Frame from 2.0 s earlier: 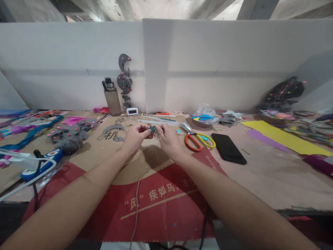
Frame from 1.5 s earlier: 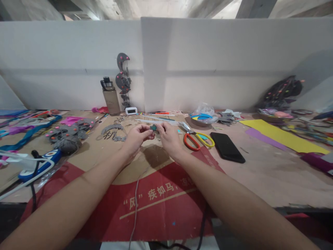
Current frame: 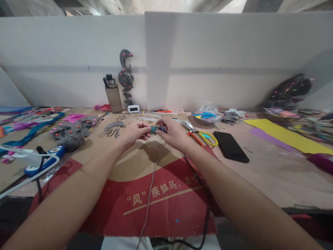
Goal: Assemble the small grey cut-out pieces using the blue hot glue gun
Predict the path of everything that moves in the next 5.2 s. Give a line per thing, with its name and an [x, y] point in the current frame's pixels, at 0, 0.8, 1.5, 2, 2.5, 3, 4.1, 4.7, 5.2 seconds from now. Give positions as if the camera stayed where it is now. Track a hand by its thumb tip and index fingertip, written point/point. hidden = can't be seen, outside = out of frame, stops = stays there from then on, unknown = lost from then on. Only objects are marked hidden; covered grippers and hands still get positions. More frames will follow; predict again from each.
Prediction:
small teal cut-out wrapped in grey yarn: [153, 129] [152, 124] [154, 124] [151, 122] stops
left hand: [153, 128]/[151, 130] [152, 125]/[147, 126] [155, 127]/[154, 124] [153, 124]/[151, 124] [153, 123]/[148, 124] [154, 123]/[149, 126] [153, 123]/[147, 125] [155, 124]/[149, 126] [155, 125]/[150, 126]
right hand: [157, 130]/[156, 126] [157, 125]/[159, 131] [158, 123]/[159, 131] [157, 123]/[158, 126] [157, 124]/[159, 129] [155, 126]/[155, 131] [157, 124]/[157, 128] stops

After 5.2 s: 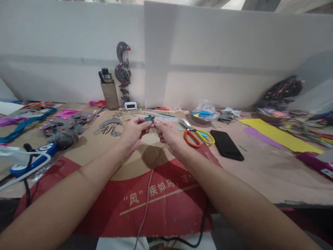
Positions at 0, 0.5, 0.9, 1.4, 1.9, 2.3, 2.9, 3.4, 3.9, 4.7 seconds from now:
right hand: [154, 119]/[153, 127] [154, 122]/[152, 129] [153, 122]/[152, 128] [155, 121]/[155, 126] [155, 120]/[156, 123] [156, 122]/[158, 125] [157, 122]/[157, 120] [156, 122]/[154, 121] [155, 123]/[150, 120] [155, 122]/[154, 121]

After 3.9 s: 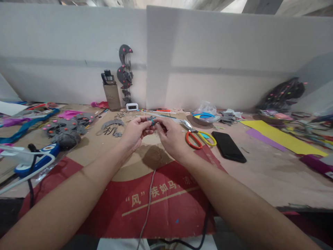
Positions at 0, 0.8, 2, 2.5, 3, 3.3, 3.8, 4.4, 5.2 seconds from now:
small teal cut-out wrapped in grey yarn: [153, 122] [153, 124] [115, 110] [128, 111] [131, 114] [135, 115] stops
blue hot glue gun: hidden hidden [169, 120] [167, 128] [159, 111] [155, 114] [156, 115] [156, 117] [158, 116]
left hand: [153, 122]/[151, 119] [153, 121]/[150, 122] [114, 110]/[110, 111] [128, 110]/[125, 111] [130, 112]/[127, 114] [134, 112]/[132, 115] stops
right hand: [158, 125]/[152, 122] [157, 123]/[156, 122] [167, 134]/[164, 146] [169, 135]/[170, 136] [156, 125]/[156, 117] [153, 126]/[153, 124] stops

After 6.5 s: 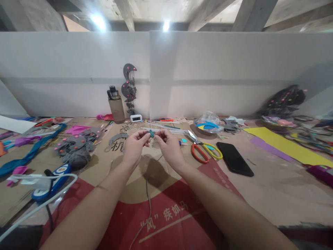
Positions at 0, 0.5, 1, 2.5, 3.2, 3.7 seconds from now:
small teal cut-out wrapped in grey yarn: [152, 133] [154, 135] [153, 137] [155, 141] [154, 143] [150, 140]
left hand: [152, 134]/[149, 132] [154, 135]/[151, 135] [153, 135]/[151, 137] [156, 138]/[155, 140] [155, 140]/[153, 143] [150, 137]/[149, 139]
right hand: [157, 135]/[156, 136] [158, 133]/[158, 139] [156, 134]/[158, 140] [157, 139]/[157, 142] [157, 141]/[156, 144] [157, 139]/[155, 141]

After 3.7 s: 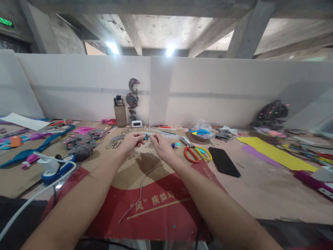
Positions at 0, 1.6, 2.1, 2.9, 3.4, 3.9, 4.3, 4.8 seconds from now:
blue hot glue gun: [171, 145] [159, 135] [158, 136] [158, 136] [157, 136] [164, 134] [165, 142] [172, 145]
right hand: [152, 136]/[151, 139] [157, 143]/[157, 138] [157, 143]/[157, 137] [157, 143]/[157, 137] [157, 144]/[157, 136] [161, 140]/[164, 136] [165, 145]/[169, 146] [149, 140]/[155, 135]

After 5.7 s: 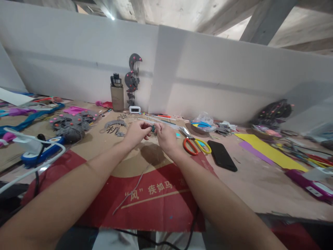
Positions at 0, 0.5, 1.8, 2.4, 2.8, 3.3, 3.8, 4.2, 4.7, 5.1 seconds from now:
left hand: [154, 129]/[153, 128] [152, 128]/[151, 127] [155, 131]/[155, 131] [153, 128]/[152, 128] [156, 131]/[156, 128] [157, 133]/[160, 132] [157, 132]/[159, 134] [158, 132]/[159, 134] [153, 126]/[152, 129] [154, 127]/[155, 128]
right hand: [155, 123]/[155, 131] [158, 126]/[158, 126] [157, 122]/[157, 130] [158, 125]/[157, 130] [158, 125]/[157, 132] [158, 123]/[158, 135] [158, 123]/[157, 135] [157, 124]/[156, 135] [155, 125]/[155, 130] [158, 127]/[155, 122]

